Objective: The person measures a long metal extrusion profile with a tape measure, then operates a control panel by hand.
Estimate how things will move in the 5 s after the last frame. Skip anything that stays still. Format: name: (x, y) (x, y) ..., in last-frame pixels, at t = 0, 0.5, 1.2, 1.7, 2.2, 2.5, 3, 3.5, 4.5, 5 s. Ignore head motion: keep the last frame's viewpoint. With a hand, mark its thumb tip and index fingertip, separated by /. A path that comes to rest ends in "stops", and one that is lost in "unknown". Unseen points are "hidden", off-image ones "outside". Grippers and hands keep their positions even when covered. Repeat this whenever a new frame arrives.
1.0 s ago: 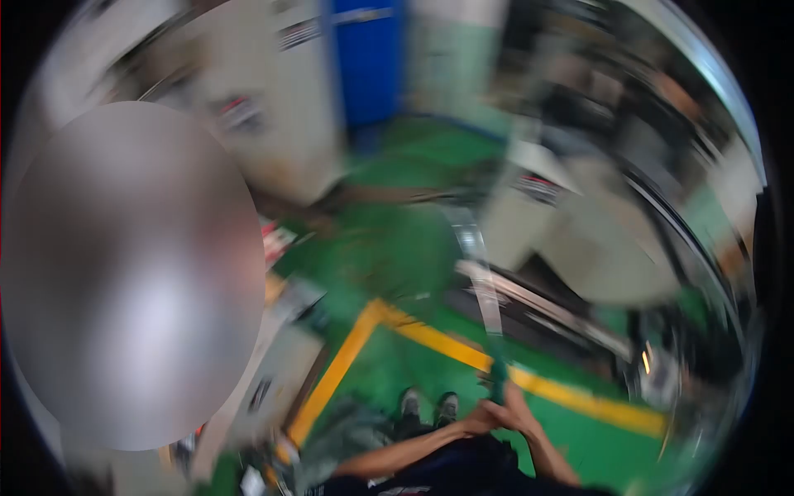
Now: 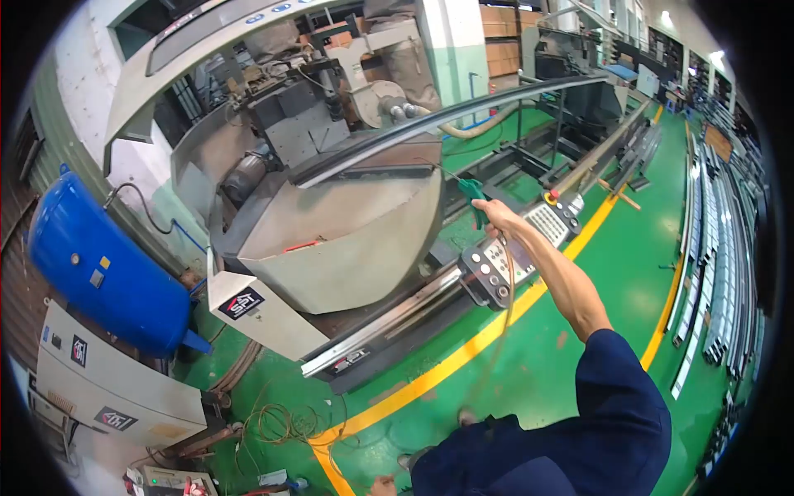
green air blow gun: (473, 193) (384, 146) (290, 276) (250, 278) (388, 337) (482, 260) (646, 212) (651, 246) (647, 162) (630, 86)
tan air hose: (506, 322) (464, 314) (448, 349) (413, 379) (497, 427) (516, 412) (620, 370) (632, 334) (650, 210) (634, 139)
left hand: (390, 478)/(384, 479) (410, 470)/(399, 469) (404, 489)/(405, 495) (371, 483)/(375, 489) (374, 491)/outside (373, 464)/(365, 468) (505, 410)/(495, 409) (547, 349)/(533, 358) (598, 237)/(590, 242) (597, 188)/(590, 191)
right hand: (477, 198)/(478, 214) (381, 158)/(390, 175) (300, 277)/(319, 281) (261, 284)/(283, 289) (395, 350)/(414, 349) (492, 296)/(497, 292) (648, 241)/(649, 243) (652, 258)/(655, 263) (646, 163)/(647, 170) (629, 88)/(632, 97)

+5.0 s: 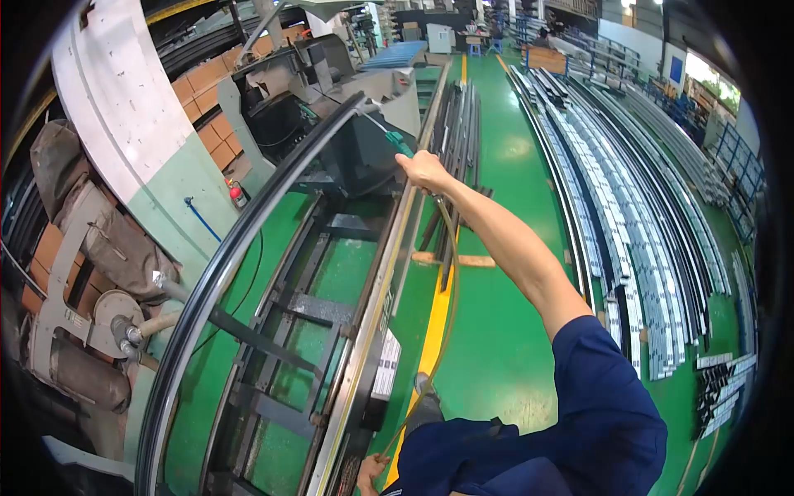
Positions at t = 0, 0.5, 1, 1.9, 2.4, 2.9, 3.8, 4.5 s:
green air blow gun: (398, 143) (350, 97) (334, 90) (333, 85) (342, 99) (285, 218) hidden hidden
tan air hose: (449, 322) (416, 212) (382, 159) (352, 157) (383, 207) (365, 350) hidden hidden
left hand: (389, 460)/(380, 459) (360, 352)/(362, 365) (364, 304)/(361, 303) (358, 283)/(353, 287) (404, 395)/(389, 390) (403, 452)/(380, 459) unknown
right hand: (398, 155)/(415, 180) (352, 105)/(364, 114) (336, 97)/(341, 104) (331, 86)/(333, 96) (341, 106)/(346, 114) (289, 233)/(283, 241) outside outside

